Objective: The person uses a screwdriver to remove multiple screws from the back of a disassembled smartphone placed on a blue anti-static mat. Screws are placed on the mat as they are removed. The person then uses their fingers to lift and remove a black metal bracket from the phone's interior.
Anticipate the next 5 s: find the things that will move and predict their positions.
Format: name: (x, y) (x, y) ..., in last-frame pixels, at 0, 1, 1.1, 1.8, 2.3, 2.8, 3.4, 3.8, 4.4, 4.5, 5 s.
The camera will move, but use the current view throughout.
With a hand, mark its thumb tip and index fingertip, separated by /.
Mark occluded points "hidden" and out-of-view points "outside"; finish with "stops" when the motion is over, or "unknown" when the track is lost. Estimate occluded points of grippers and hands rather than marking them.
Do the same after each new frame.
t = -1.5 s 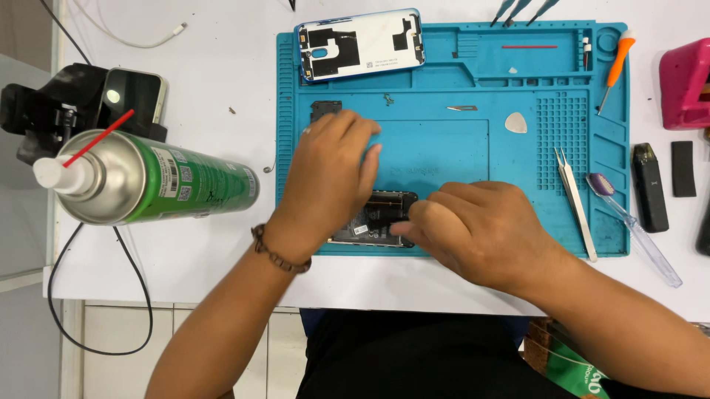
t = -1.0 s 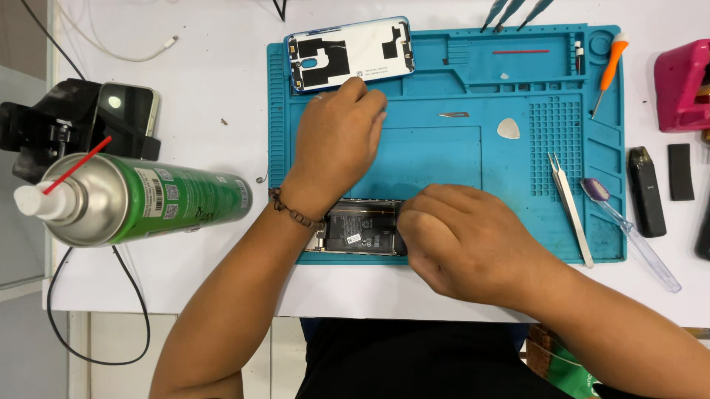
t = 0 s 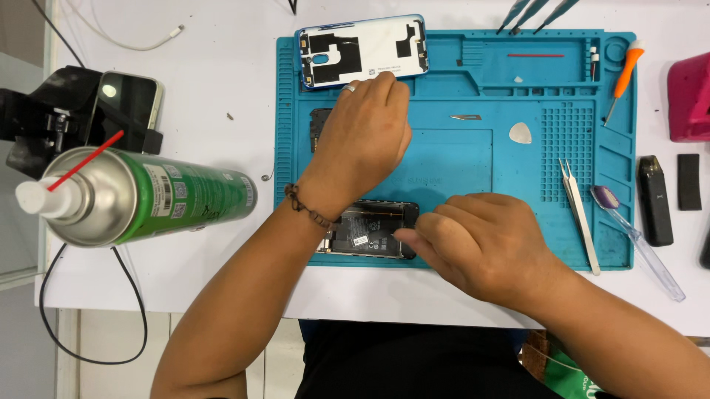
silver precision screwdriver: hidden (505, 197) (513, 191) (461, 198) (442, 196) (412, 199) (434, 196) (432, 196) (433, 198) (433, 198) (438, 195)
left hand: (394, 114)/(394, 122) (386, 188)/(377, 168) (391, 192)/(382, 173) (410, 201)/(412, 185) (406, 220)/(421, 190) (407, 216)/(416, 193) (417, 212)/(408, 207) (416, 211)/(411, 208) (411, 216)/(402, 214) (414, 214)/(402, 215) (411, 221)/(397, 219)
right hand: (400, 232)/(431, 230) (480, 208)/(527, 188) (493, 196)/(556, 181) (447, 214)/(476, 193) (426, 202)/(440, 190) (403, 212)/(432, 198) (408, 195)/(442, 192) (405, 201)/(448, 193) (416, 188)/(447, 192) (406, 205)/(441, 190) (437, 202)/(446, 186)

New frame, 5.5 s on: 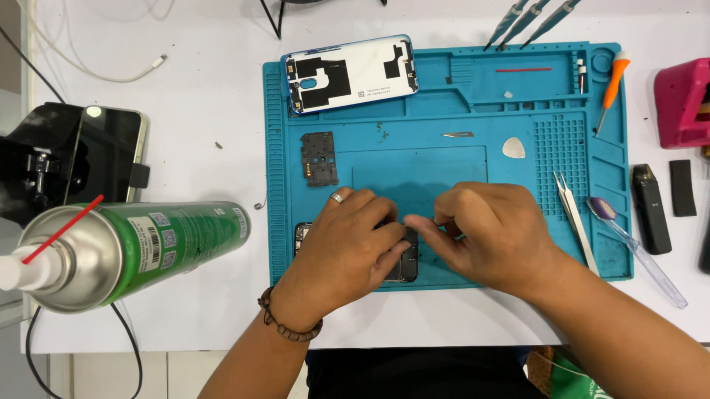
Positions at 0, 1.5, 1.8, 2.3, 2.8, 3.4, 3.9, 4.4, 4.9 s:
silver precision screwdriver: (446, 229) (591, 175) (582, 173) (572, 175) (557, 178) (582, 199) (573, 205) (546, 210) (566, 233)
opened smartphone body: (357, 252) (400, 235) (440, 219) (447, 218) (447, 218) (447, 218) (447, 218) (447, 218) (437, 216)
left hand: (406, 244)/(394, 242) (423, 266)/(434, 211) (459, 251)/(477, 194) (370, 153)/(367, 141) (379, 135)/(376, 150) (432, 188)/(427, 140) (434, 195)/(432, 159) (446, 197)/(437, 169) (478, 254)/(484, 212)
right hand: (409, 225)/(448, 217) (549, 167)/(637, 162) (539, 166)/(617, 163) (539, 164)/(604, 157) (521, 172)/(587, 162) (567, 202)/(653, 195) (546, 206)/(641, 201) (522, 225)/(585, 220) (536, 229)/(550, 230)

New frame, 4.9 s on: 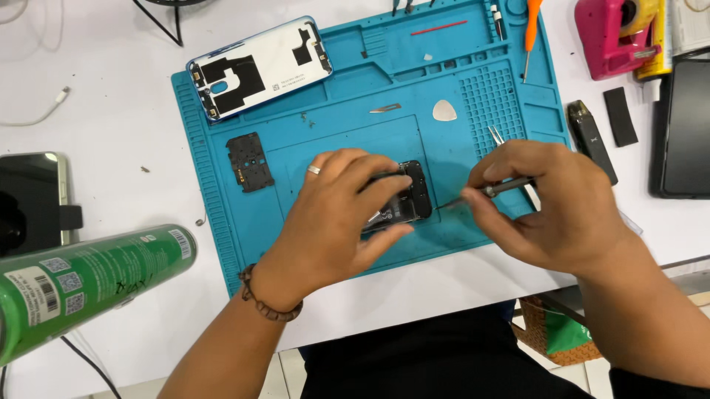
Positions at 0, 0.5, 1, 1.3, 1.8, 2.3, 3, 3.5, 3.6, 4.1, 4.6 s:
silver precision screwdriver: (494, 191) (476, 201) (459, 217) (447, 215) (436, 219) (440, 221) (439, 220) (432, 221) (432, 223) (430, 222) (484, 193)
left hand: (412, 230)/(409, 186) (405, 217)/(417, 212) (410, 216)/(424, 212) (405, 219)/(423, 219) (395, 221)/(423, 215) (403, 223)/(425, 217) (398, 220)/(426, 217) (404, 220)/(430, 215) (400, 219)/(430, 215) (412, 223)/(428, 216) (408, 225)/(424, 213)
right hand: (465, 192)/(479, 191) (454, 202)/(470, 188) (437, 218)/(464, 207) (449, 216)/(463, 214) (455, 222)/(455, 220) (429, 232)/(469, 211) (454, 211)/(466, 214) (437, 224)/(465, 206) (458, 210)/(471, 215) (430, 226)/(463, 210) (456, 206)/(468, 194)

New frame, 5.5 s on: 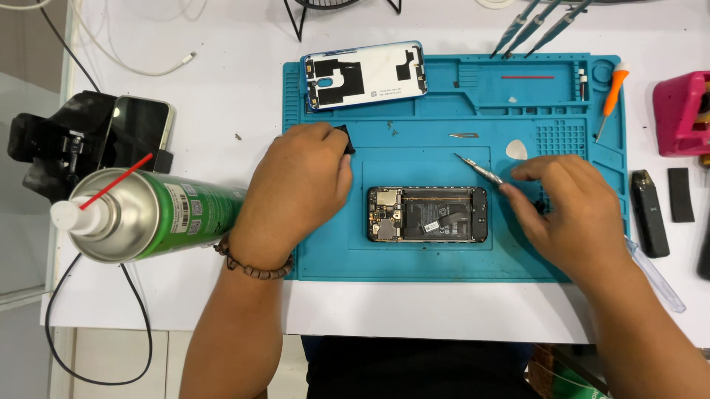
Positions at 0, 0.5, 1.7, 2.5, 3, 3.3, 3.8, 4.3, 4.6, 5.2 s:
silver precision screwdriver: (496, 180) (498, 196) stops
black bracket plate: (343, 141) (402, 223) (384, 217) stops
left hand: (341, 157)/(332, 167) (415, 206)/(413, 189) (372, 238)/(379, 242) (372, 236)/(386, 231) (374, 238)/(383, 236) (379, 239)/(383, 236) (386, 248)/(385, 239) (386, 247)/(385, 236) (383, 246)/(383, 233) (370, 233)/(375, 211)
right hand: (506, 186)/(518, 177) (415, 229)/(412, 177) (392, 205)/(390, 188) (392, 202)/(392, 189) (393, 201)/(394, 190) (392, 204)/(394, 194) (394, 198)/(391, 192) (387, 215)/(385, 192) (389, 209)/(378, 192) (388, 231)/(386, 191)

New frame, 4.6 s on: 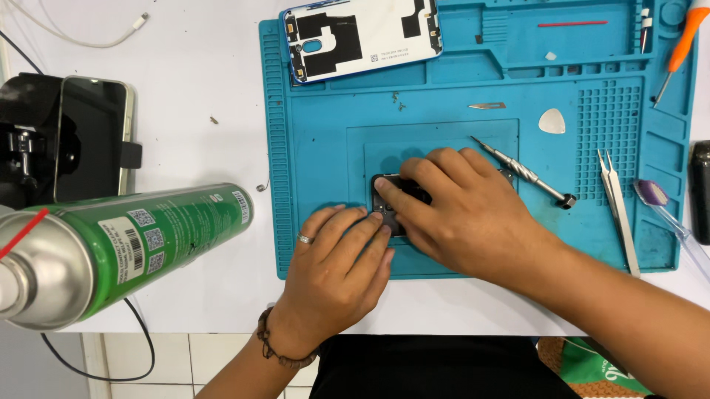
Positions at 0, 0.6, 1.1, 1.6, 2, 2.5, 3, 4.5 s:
silver precision screwdriver: (522, 171) (522, 171) (522, 171) (522, 171) (522, 171) (522, 171) (528, 159) (539, 161)
left hand: (390, 249)/(389, 231) (374, 234)/(378, 206) (382, 230)/(385, 198) (376, 227)/(372, 188) (403, 237)/(377, 187) (380, 212)/(382, 183) (398, 95)/(395, 121) (408, 173)/(394, 146)
right hand: (396, 201)/(381, 182) (395, 228)/(391, 180) (396, 230)/(396, 179) (401, 234)/(400, 181) (393, 237)/(402, 181) (524, 192)/(531, 156) (554, 175)/(568, 174) (534, 171)/(608, 149)

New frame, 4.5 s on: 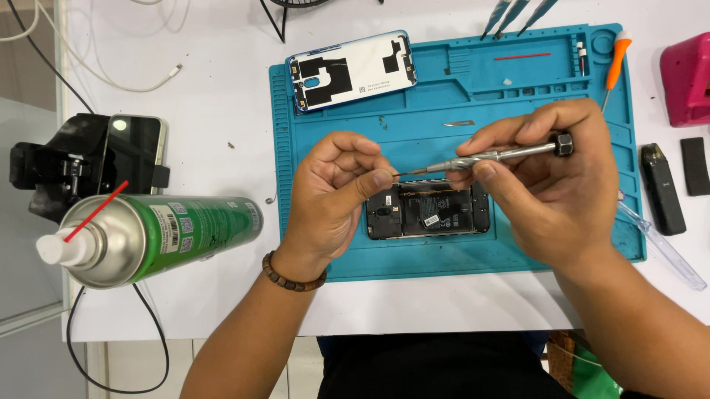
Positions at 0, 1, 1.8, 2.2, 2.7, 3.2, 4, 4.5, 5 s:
silver precision screwdriver: (488, 157) (468, 170) (412, 185) (411, 188) (409, 191) (387, 198) (378, 197) (387, 199) (516, 146)
left hand: (387, 173)/(375, 152) (381, 239)/(376, 225) (372, 231)/(382, 224) (372, 230)/(382, 223) (372, 232)/(383, 223) (371, 230)/(385, 221) (367, 225)/(384, 219) (372, 236)/(385, 223) (374, 136)/(380, 126)
right hand: (482, 163)/(528, 140) (448, 180)/(475, 151) (395, 197)/(404, 174) (394, 202)/(400, 178) (395, 202)/(401, 183) (382, 201)/(388, 189) (379, 190)/(389, 196) (377, 200)/(389, 193) (495, 137)/(542, 122)

